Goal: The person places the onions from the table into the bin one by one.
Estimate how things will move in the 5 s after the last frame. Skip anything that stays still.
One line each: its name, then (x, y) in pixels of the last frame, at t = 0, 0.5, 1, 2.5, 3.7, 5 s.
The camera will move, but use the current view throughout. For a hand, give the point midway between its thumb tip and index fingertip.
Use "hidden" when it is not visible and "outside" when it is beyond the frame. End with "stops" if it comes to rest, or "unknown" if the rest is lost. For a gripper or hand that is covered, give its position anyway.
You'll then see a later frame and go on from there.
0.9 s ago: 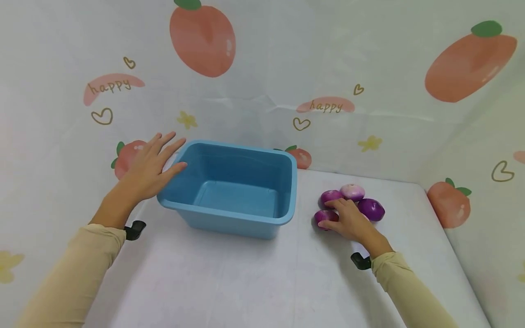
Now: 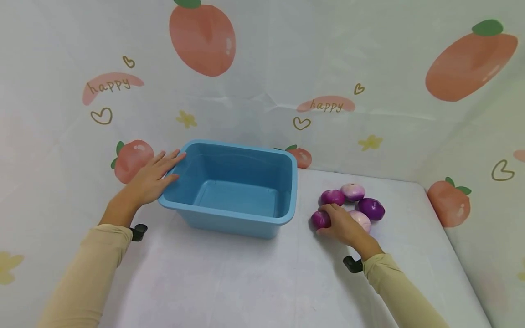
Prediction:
small dark purple onion: (321, 220) (323, 216) (324, 194) (222, 150) (204, 163) (210, 190)
right hand: (317, 222) (317, 216) (319, 194) (218, 150) (199, 163) (202, 180)

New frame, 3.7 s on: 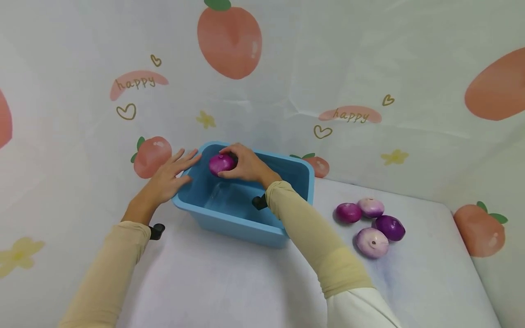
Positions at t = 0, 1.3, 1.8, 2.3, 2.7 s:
small dark purple onion: (221, 165) (225, 192) (219, 194) stops
right hand: (216, 165) (217, 182) (214, 176) (212, 164) (249, 152)

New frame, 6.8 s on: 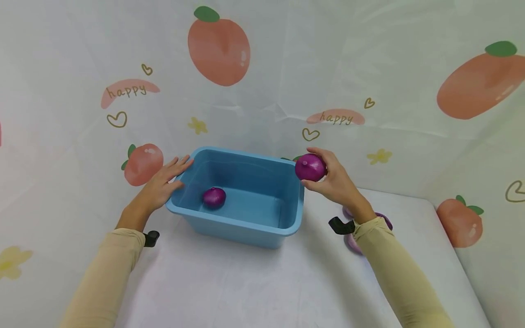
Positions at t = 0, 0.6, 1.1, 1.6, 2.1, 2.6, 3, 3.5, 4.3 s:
round magenta onion: (310, 169) (269, 150) (236, 159) (219, 166) (228, 176) (235, 190) (236, 191) (236, 206) (236, 206)
right hand: (303, 166) (264, 152) (229, 160) (211, 168) (220, 178) (229, 191) (230, 191) (229, 190) (236, 163)

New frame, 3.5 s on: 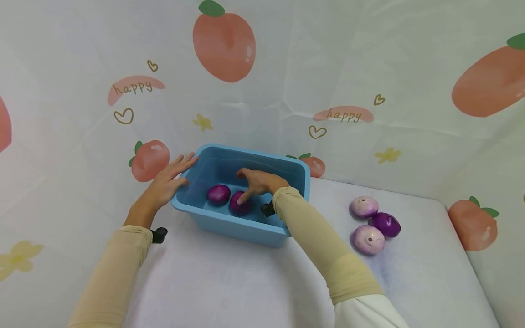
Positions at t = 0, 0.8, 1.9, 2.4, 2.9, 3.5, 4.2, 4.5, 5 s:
pale pink and violet onion: (364, 207) (364, 207) (364, 207) (364, 207) (368, 207) (367, 207) (363, 191) (354, 183) (328, 169)
right hand: (233, 188) (240, 161) (353, 179) (373, 198) (364, 202) (361, 204) (357, 186) (347, 178) (317, 166)

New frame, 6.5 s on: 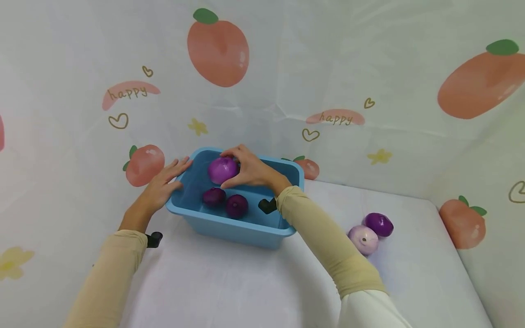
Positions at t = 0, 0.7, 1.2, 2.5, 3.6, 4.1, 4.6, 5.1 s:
pale pink and violet onion: (223, 170) (207, 185) (206, 197) (214, 211) stops
right hand: (218, 171) (202, 185) (202, 198) (202, 190) (285, 169) (337, 187) (358, 212) (354, 230)

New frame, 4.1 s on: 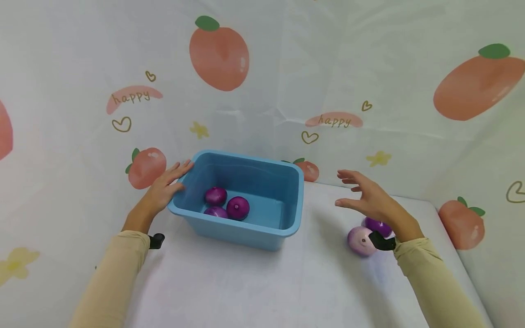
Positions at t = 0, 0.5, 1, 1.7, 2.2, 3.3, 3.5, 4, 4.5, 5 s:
large pale pink and purple onion: (362, 241) (362, 241) (362, 241) (356, 246) (358, 249) (332, 205) (327, 196) (296, 176) (257, 166) (225, 169)
right hand: (336, 188) (357, 212) (353, 230) (346, 246) (351, 246) (332, 197) (323, 188) (288, 173) (247, 165) (216, 166)

